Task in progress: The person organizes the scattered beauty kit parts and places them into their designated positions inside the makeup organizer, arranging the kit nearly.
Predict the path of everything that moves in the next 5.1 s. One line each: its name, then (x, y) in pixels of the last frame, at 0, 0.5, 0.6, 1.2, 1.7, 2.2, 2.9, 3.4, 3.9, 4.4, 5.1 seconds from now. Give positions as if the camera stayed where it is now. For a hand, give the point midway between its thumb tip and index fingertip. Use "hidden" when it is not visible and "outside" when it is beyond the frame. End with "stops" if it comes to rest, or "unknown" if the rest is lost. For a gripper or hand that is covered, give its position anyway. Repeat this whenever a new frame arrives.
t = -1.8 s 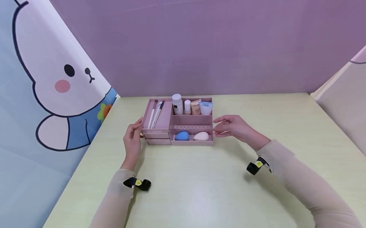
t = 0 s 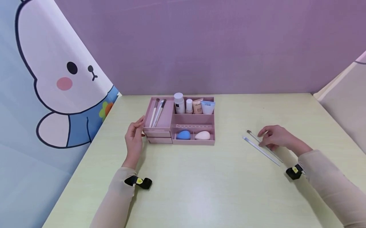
white makeup brush with brown bristles: (265, 147) (265, 147) (265, 148) (264, 143) (253, 140) (241, 135) (224, 135) (209, 132) (196, 131) (181, 130) (169, 120)
right hand: (257, 141) (257, 143) (257, 143) (256, 138) (246, 133) (236, 131) (220, 130) (206, 128) (193, 126) (180, 124) (169, 112)

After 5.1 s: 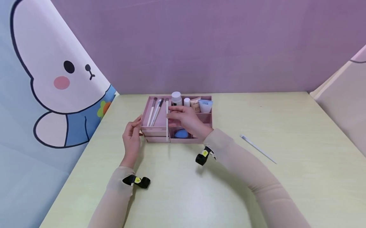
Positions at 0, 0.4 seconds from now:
white makeup brush with brown bristles: (167, 119) (163, 111)
right hand: (166, 111) (165, 104)

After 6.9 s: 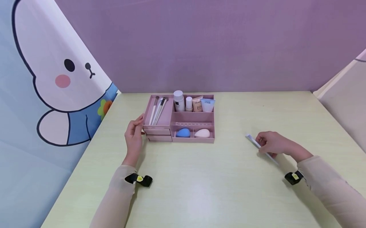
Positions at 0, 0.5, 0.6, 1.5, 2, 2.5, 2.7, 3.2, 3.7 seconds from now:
white makeup brush with pale blue tip: (262, 149) (257, 148) (255, 146) (235, 142) (219, 138) (204, 133) (200, 130) (189, 121) (178, 115)
right hand: (257, 149) (252, 145) (250, 143) (231, 138) (215, 135) (201, 129) (197, 125) (187, 115) (176, 109)

